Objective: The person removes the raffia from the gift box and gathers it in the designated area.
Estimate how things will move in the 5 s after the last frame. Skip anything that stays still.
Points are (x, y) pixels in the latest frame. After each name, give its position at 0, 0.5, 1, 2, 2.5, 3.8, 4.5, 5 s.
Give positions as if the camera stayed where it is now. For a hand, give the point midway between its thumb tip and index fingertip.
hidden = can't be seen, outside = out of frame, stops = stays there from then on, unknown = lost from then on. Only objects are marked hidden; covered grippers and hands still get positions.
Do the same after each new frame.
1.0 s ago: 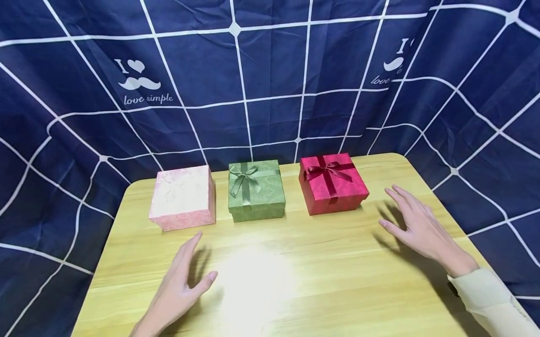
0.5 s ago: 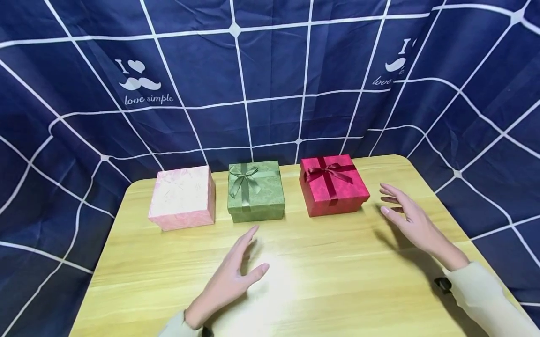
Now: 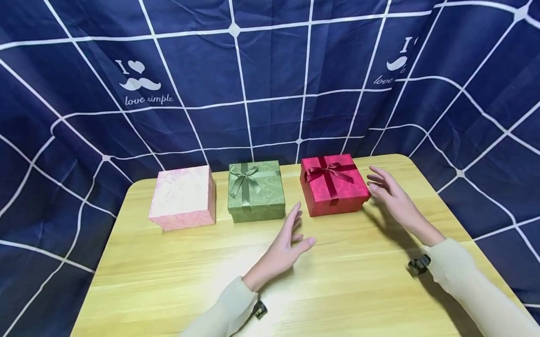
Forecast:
red gift box lid with bow: (335, 179) (335, 179) (335, 178) (335, 179) (335, 178) (344, 169) (347, 180) (355, 188)
left hand: (314, 218) (318, 185) (319, 173) (318, 172) (318, 171) (326, 174) (328, 186) (327, 196)
right hand: (381, 175) (370, 167) (365, 169) (365, 169) (365, 168) (381, 163) (388, 186) (393, 196)

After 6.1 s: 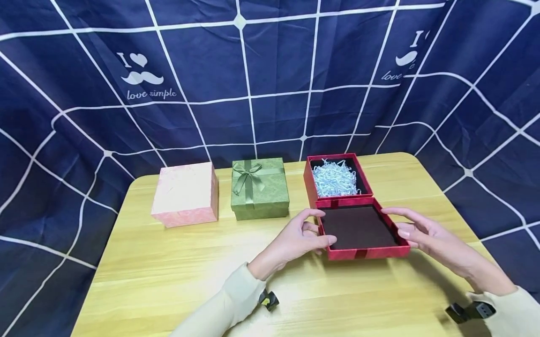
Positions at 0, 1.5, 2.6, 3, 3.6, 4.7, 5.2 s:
red gift box lid with bow: (361, 230) (350, 238) stops
light blue raffia bunch: (335, 179) (335, 179) (335, 179) (335, 179) (335, 179) (331, 167) (329, 165)
left hand: (339, 228) (338, 245) (324, 215) (329, 193) (332, 177) (334, 172) (335, 172)
right hand: (402, 221) (388, 240) (392, 199) (379, 176) (349, 165) (327, 179) (324, 180)

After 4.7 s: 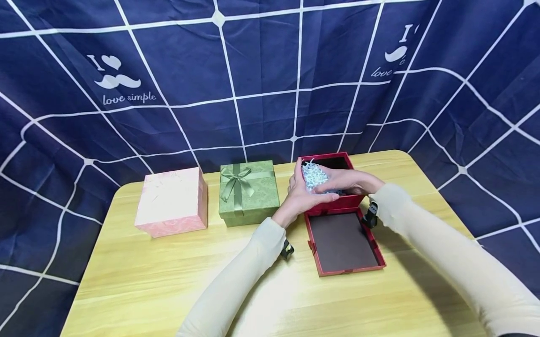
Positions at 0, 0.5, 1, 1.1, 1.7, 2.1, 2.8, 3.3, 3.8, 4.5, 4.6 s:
light blue raffia bunch: (316, 177) (313, 176) (315, 176) (318, 175) (332, 168) (348, 161) (379, 147) (384, 147) (375, 155) stops
right hand: (319, 180) (315, 181) (319, 178) (321, 175) (336, 162) (354, 153) (388, 135) (393, 137) (383, 150) (389, 143) (390, 142)

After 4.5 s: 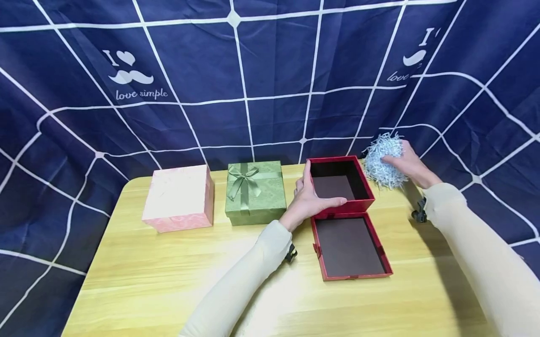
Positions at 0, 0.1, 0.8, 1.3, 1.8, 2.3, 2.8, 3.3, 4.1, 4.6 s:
left hand: (335, 177) (334, 177) (327, 168) (309, 165) (261, 164) (238, 171) (236, 180) (240, 180) (243, 178) (240, 174)
right hand: (401, 147) (401, 147) (417, 149) (416, 151) (386, 156) (349, 155) (307, 170) (286, 180) (288, 177) (288, 172)

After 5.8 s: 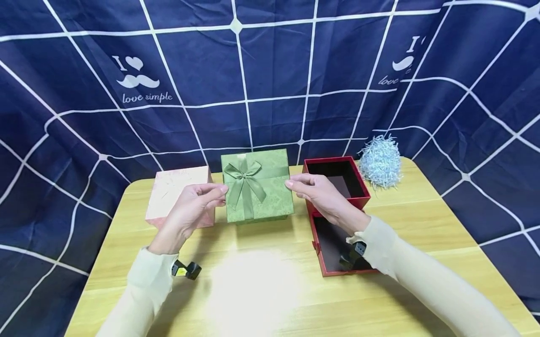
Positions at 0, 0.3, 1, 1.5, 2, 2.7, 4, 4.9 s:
green gift box lid with bow: (257, 185) (255, 186) (259, 216) (265, 238) (264, 246) (265, 249) stops
left hand: (234, 189) (230, 191) (229, 210) (238, 240) (241, 257) (244, 260) (232, 240) (240, 195)
right hand: (294, 183) (295, 184) (306, 211) (306, 229) (302, 248) (299, 253) (300, 215) (275, 176)

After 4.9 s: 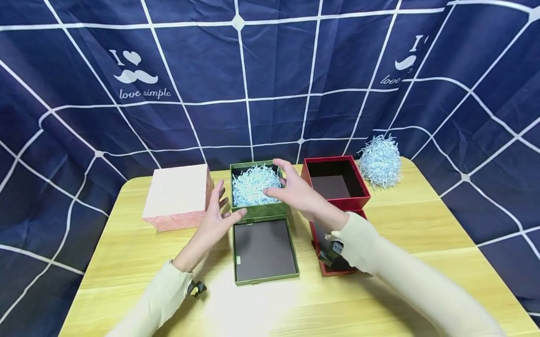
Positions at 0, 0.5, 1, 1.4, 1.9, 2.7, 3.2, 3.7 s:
light blue raffia bunch: (256, 186) (251, 186) (247, 185) (243, 186) (242, 186) (248, 182) (256, 173) (272, 155)
left hand: (240, 194) (247, 183) (250, 181) stops
right hand: (276, 175) (263, 174) (255, 183) (246, 186) (245, 187) (251, 175) (261, 161) (279, 143)

